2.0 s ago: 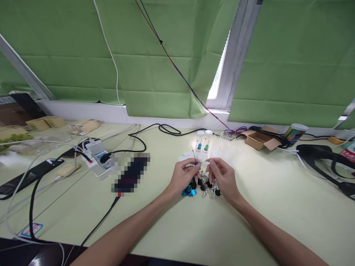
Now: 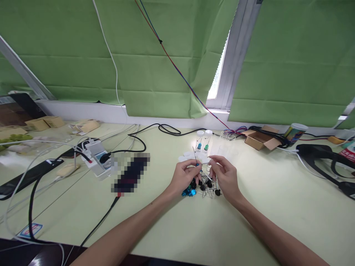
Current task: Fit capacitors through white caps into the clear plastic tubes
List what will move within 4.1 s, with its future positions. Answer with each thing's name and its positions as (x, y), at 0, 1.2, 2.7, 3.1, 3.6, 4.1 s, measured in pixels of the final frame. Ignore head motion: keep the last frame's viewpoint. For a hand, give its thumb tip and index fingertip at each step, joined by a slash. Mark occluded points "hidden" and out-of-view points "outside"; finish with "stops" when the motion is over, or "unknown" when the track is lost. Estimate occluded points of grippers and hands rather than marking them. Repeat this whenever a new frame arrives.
right hand: (211, 161)/(210, 159) (211, 160)/(212, 168) (211, 162)/(208, 160) (212, 162)/(207, 163) (213, 160)/(209, 165) (215, 158)/(210, 167)

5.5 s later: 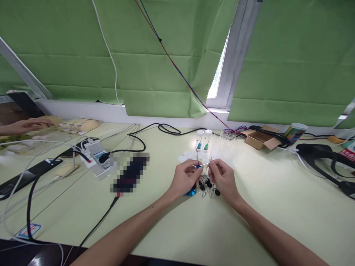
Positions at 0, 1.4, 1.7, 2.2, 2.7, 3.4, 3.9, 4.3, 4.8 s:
left hand: (204, 168)/(203, 168) (205, 167)/(203, 168) (205, 167)/(203, 167) (204, 167)/(203, 164) (204, 166)/(203, 161) (204, 166)/(203, 166) stops
right hand: (211, 161)/(210, 170) (212, 160)/(213, 160) (212, 162)/(211, 165) (211, 162)/(210, 163) (211, 162)/(210, 165) stops

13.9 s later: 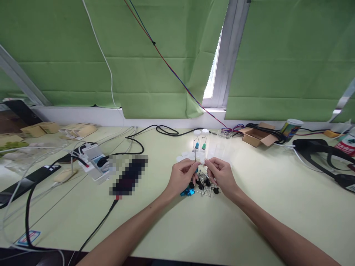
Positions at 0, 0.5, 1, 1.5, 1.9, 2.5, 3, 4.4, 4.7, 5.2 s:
left hand: (200, 164)/(204, 168) (202, 166)/(202, 167) (200, 164)/(200, 167) (196, 160)/(196, 165) (198, 161)/(198, 166) (201, 165)/(200, 169) (200, 165)/(199, 168) (199, 163)/(198, 168) (199, 163)/(198, 168) (199, 164)/(199, 163)
right hand: (206, 160)/(207, 169) (206, 160)/(207, 167) (207, 159)/(205, 165) (206, 162)/(201, 160) (207, 160)/(203, 164) (208, 159)/(207, 168) (208, 159)/(209, 169) (206, 161)/(204, 165) (206, 161)/(206, 167) (206, 161)/(206, 167)

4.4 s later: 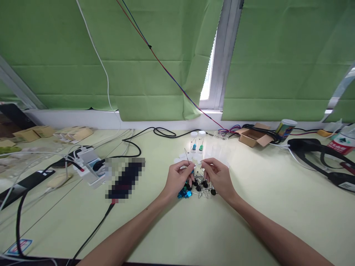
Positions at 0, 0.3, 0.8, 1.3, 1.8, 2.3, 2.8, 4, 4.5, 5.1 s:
right hand: (203, 163)/(202, 166) (204, 162)/(203, 168) (204, 162)/(203, 169) (203, 163)/(203, 169) stops

